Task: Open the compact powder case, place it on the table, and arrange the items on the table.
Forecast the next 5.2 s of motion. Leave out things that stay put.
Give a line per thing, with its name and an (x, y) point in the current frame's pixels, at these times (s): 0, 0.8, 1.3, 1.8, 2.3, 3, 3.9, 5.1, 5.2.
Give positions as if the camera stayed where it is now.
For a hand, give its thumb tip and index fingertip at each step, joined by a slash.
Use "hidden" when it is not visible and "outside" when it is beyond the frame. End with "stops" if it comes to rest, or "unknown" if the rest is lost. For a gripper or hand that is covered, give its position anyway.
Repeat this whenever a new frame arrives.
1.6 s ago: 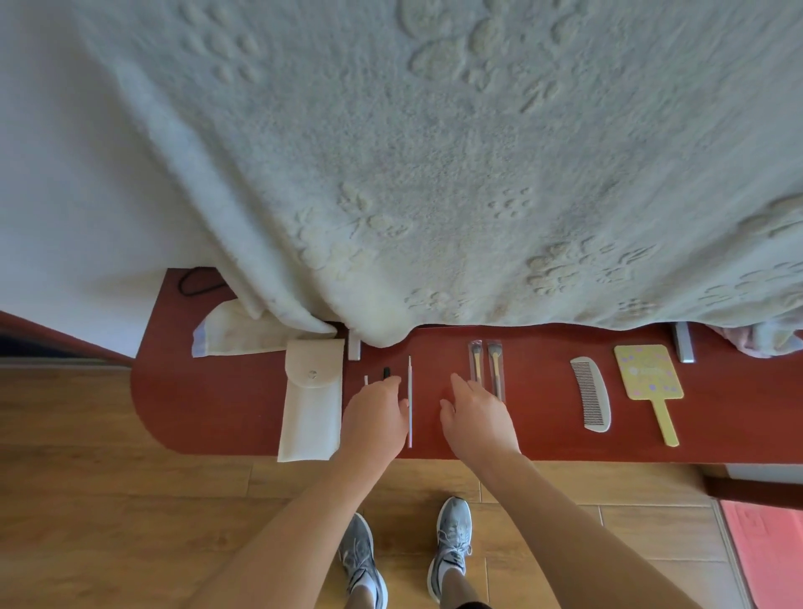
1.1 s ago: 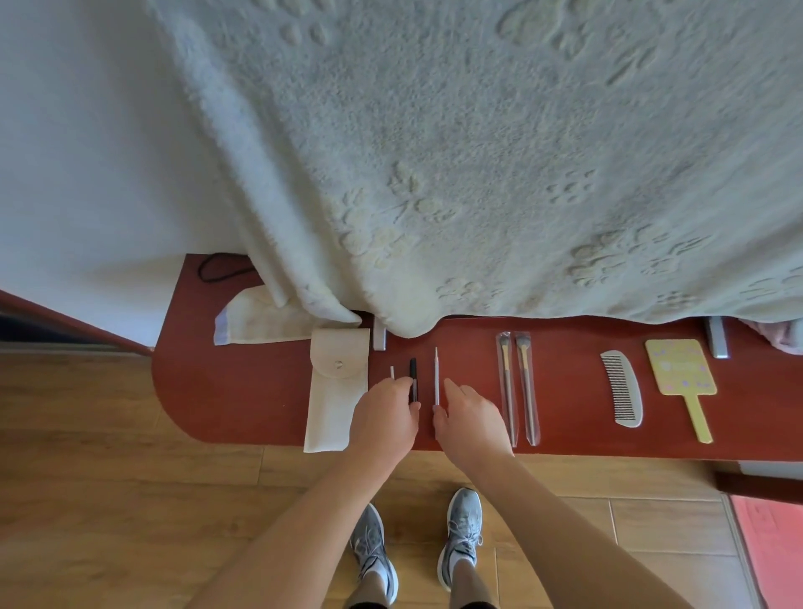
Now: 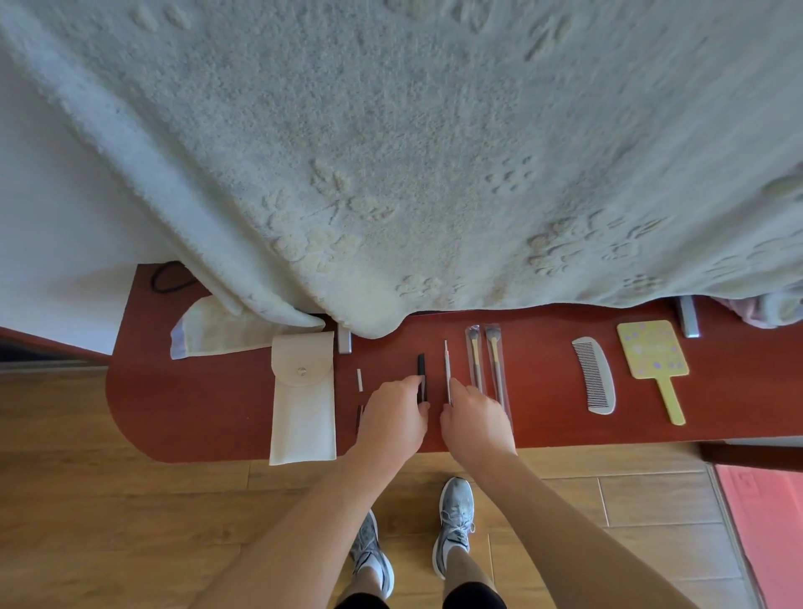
black makeup pen: (422, 387) (438, 384) (441, 385) (442, 385) (443, 388) hidden (445, 402) stops
thin white makeup pencil: (448, 383) (459, 383) (462, 384) (462, 383) (463, 387) hidden (472, 420) stops
small white cap: (360, 379) (360, 379) (360, 379) (360, 379) (360, 379) (360, 379) (359, 379) (417, 369) (420, 370)
short dark pen cap: (359, 417) (359, 417) (359, 417) (359, 417) (359, 417) (359, 417) (358, 419) (416, 413) (422, 412)
left hand: (430, 395)/(421, 365) (445, 393)/(439, 365) (448, 394)/(442, 366) (448, 393)/(442, 365) (444, 394)/(433, 365) (373, 422)/(367, 382) (366, 433)/(365, 398) (433, 422)/(417, 391) (437, 421)/(421, 390)
right hand: (453, 399)/(453, 395) (460, 397)/(458, 391) (461, 396)/(460, 390) (460, 396)/(459, 390) (463, 399)/(465, 403) (401, 389)/(400, 357) (358, 390)/(354, 363) (417, 380)/(415, 356) (421, 381)/(419, 358)

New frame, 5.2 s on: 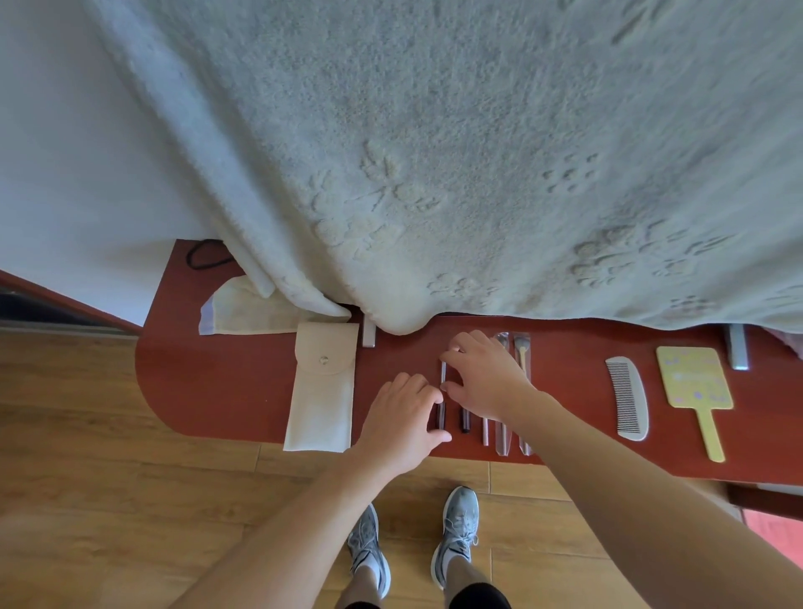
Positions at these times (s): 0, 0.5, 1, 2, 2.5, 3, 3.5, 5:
white snap pouch: (322, 385) (322, 385) (322, 385) (322, 385) (322, 385) (322, 385) (326, 386) (410, 384)
left hand: (457, 426)/(442, 393) (466, 427)/(452, 395) (465, 431)/(451, 397) (446, 413)/(431, 370) (391, 404)/(363, 355) (356, 408)/(310, 372) (361, 410)/(304, 381) (431, 400)/(396, 381)
right hand: (443, 383)/(442, 359) (451, 384)/(448, 360) (451, 386)/(447, 362) (465, 387)/(463, 346) (528, 408)/(539, 364) (541, 424)/(549, 373) stops

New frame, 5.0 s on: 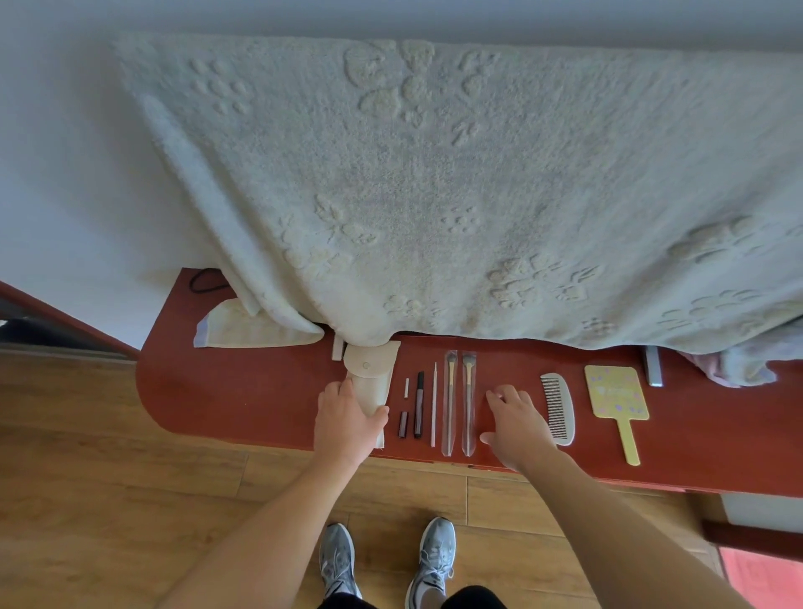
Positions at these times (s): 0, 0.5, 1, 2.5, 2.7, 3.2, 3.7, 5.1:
white comb: (560, 408) (560, 408) (560, 408) (560, 408) (560, 408) (566, 405) (556, 403) (506, 405)
yellow hand mirror: (619, 402) (619, 402) (619, 402) (619, 402) (619, 402) (622, 399) (619, 399) (550, 396)
left hand: (385, 404)/(357, 388) (392, 394)/(354, 377) (383, 398)/(354, 386) (486, 390)/(474, 350) (542, 396)/(523, 355) (597, 422)/(572, 385) (578, 416)/(559, 384) (525, 418)/(503, 387)
right hand: (478, 428)/(487, 383) (478, 427)/(488, 382) (478, 427)/(488, 383) (569, 412)/(579, 390) (613, 410)/(623, 390) (625, 420)/(631, 402) (629, 427)/(627, 412) (555, 423)/(558, 406)

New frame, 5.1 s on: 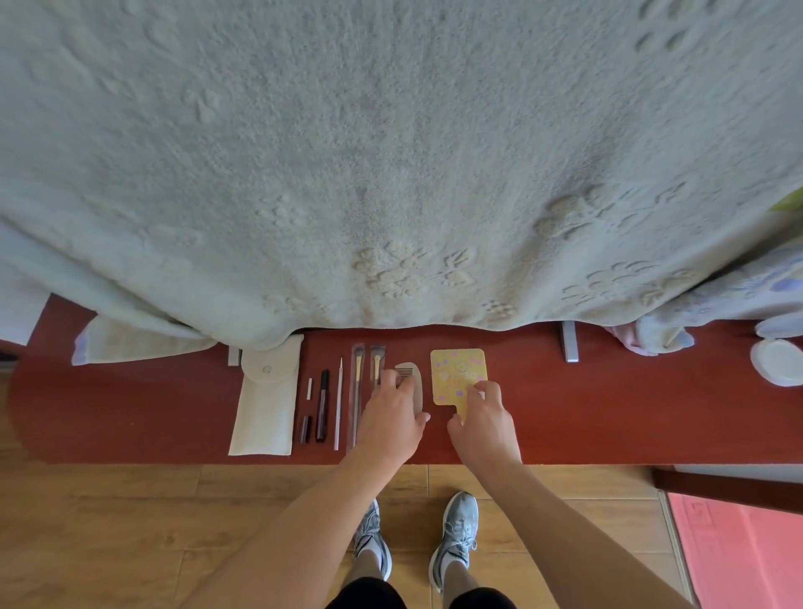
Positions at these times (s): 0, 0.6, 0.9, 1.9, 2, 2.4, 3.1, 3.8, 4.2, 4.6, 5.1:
left hand: (432, 410)/(412, 378) (432, 410)/(411, 374) (432, 410)/(412, 378) (426, 383)/(410, 346) (426, 383)/(412, 345) (447, 388)/(440, 348) (604, 470)/(582, 417) outside/(787, 460) outside/(799, 418) outside outside/(777, 348)
right hand: (462, 413)/(469, 393) (460, 412)/(468, 391) (461, 410)/(469, 387) (488, 391)/(490, 353) (498, 389)/(500, 351) (544, 414)/(545, 383) (787, 536)/(761, 511) outside outside outside outside

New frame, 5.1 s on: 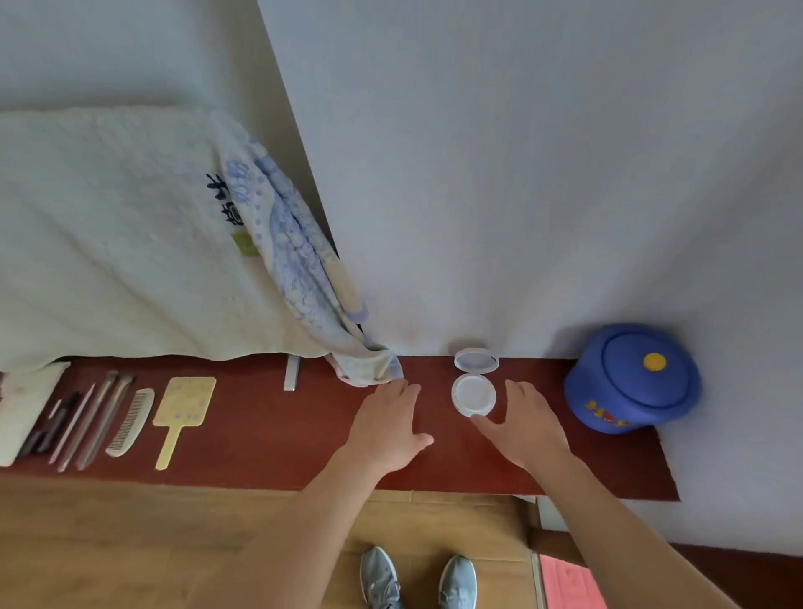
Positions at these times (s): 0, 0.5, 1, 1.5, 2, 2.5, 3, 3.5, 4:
white round compact powder case: (474, 388) (473, 388) (472, 387) (437, 392) (349, 405) (288, 407) (254, 412) (241, 410) (241, 411)
left hand: (433, 428)/(419, 375) (434, 438)/(424, 391) (434, 437)/(424, 391) (392, 438)/(385, 396) (304, 445)/(300, 404) (252, 452)/(247, 414) (219, 452)/(213, 424) stops
right hand: (475, 411)/(508, 384) (454, 412)/(487, 389) (455, 410)/(487, 390) (420, 417)/(449, 390) (328, 431)/(361, 398) (266, 434)/(299, 400) (231, 440)/(265, 406) (219, 437)/(252, 407) (215, 438)/(255, 409)

